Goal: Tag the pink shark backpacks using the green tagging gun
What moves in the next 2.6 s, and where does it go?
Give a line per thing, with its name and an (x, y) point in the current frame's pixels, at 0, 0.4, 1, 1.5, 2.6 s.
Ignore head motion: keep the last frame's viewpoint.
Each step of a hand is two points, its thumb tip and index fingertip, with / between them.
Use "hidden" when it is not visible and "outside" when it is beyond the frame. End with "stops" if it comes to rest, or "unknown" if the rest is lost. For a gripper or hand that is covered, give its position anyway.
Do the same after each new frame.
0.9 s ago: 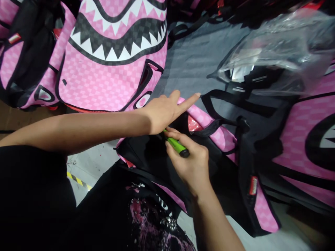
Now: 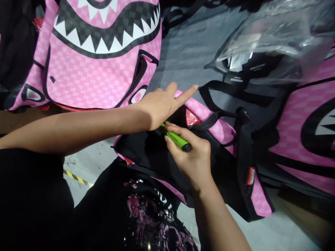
green pen-shaped tagging tool: (177, 140) (174, 141) (173, 142) (177, 140) (282, 137)
pink shark backpack: (191, 157) (191, 157) (190, 156) (199, 160) (190, 169)
left hand: (157, 117)/(196, 88) (157, 115)/(195, 89) (157, 112)/(193, 88) (161, 112)/(195, 88) (196, 120)/(208, 91)
right hand: (166, 139)/(163, 131) (168, 138)/(164, 130) (169, 136)/(164, 128) (166, 136)/(163, 129) (259, 116)/(244, 112)

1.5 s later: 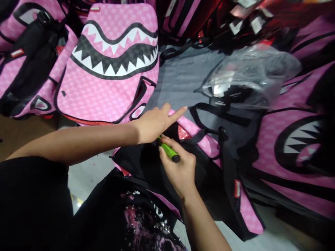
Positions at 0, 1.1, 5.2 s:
green pen-shaped tagging tool: (169, 151) (244, 151) hidden
pink shark backpack: (188, 171) (180, 178) hidden
left hand: (155, 126)/(183, 109) (183, 135)/(192, 113) unknown
right hand: (159, 148)/(157, 141) (228, 135)/(217, 131) unknown

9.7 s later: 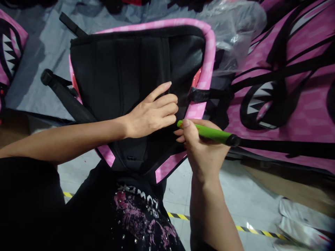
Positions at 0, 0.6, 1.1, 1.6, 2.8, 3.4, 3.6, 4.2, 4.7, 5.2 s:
green pen-shaped tagging tool: (209, 132) (211, 134) (208, 132) (207, 133) hidden (158, 161) (160, 173) (173, 156) (172, 141) (163, 138)
pink shark backpack: (140, 96) (141, 99) (152, 121) (147, 123) (133, 186) (147, 169) (152, 163) (151, 159) (143, 153) (141, 146)
left hand: (170, 117)/(167, 119) (171, 117)/(166, 119) (171, 116)/(167, 120) (171, 115)/(167, 119) (183, 208)/(165, 173) (147, 130)/(174, 84) (148, 117)/(172, 85) (147, 123)/(178, 90) (148, 117)/(168, 86) (144, 111)/(168, 88)

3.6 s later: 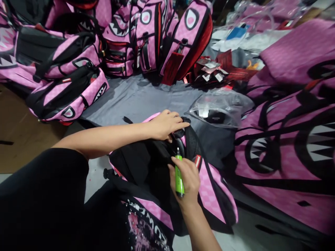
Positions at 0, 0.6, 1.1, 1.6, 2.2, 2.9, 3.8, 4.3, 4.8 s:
green pen-shaped tagging tool: (179, 175) (189, 167) (188, 156) (182, 152) (186, 154) (184, 154) (178, 154) (167, 147) (167, 148)
pink shark backpack: (170, 174) (170, 170) (164, 164) (163, 158) (163, 157) (166, 161) (177, 170) (171, 164) (168, 161)
left hand: (172, 138)/(191, 123) (170, 143)/(194, 126) (171, 139)/(188, 123) (169, 135)/(187, 125) (170, 135)/(189, 126) (172, 133)/(187, 123) (154, 133)/(179, 121) (154, 128)/(178, 121) (154, 126)/(178, 121)
right hand: (172, 162)/(173, 154) (180, 159)/(180, 156) (178, 153)/(174, 148) (176, 153)/(173, 145) (177, 154)/(173, 146) (177, 147)/(175, 146) (170, 152)/(168, 145) (160, 146)/(160, 140) (159, 145)/(161, 141)

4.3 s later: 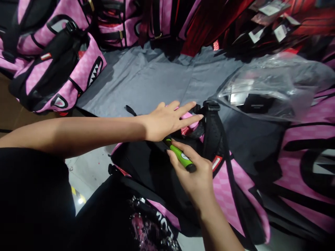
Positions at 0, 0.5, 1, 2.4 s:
green pen-shaped tagging tool: (181, 156) (182, 157) (185, 156) (285, 104)
pink shark backpack: (186, 178) (182, 174) (185, 172) (177, 167)
left hand: (165, 125)/(202, 117) (165, 123)/(202, 116) (167, 124)/(201, 116) (160, 128)/(194, 116)
right hand: (171, 154)/(172, 145) (171, 153)/(173, 145) (170, 150)/(171, 143) (288, 105)/(275, 102)

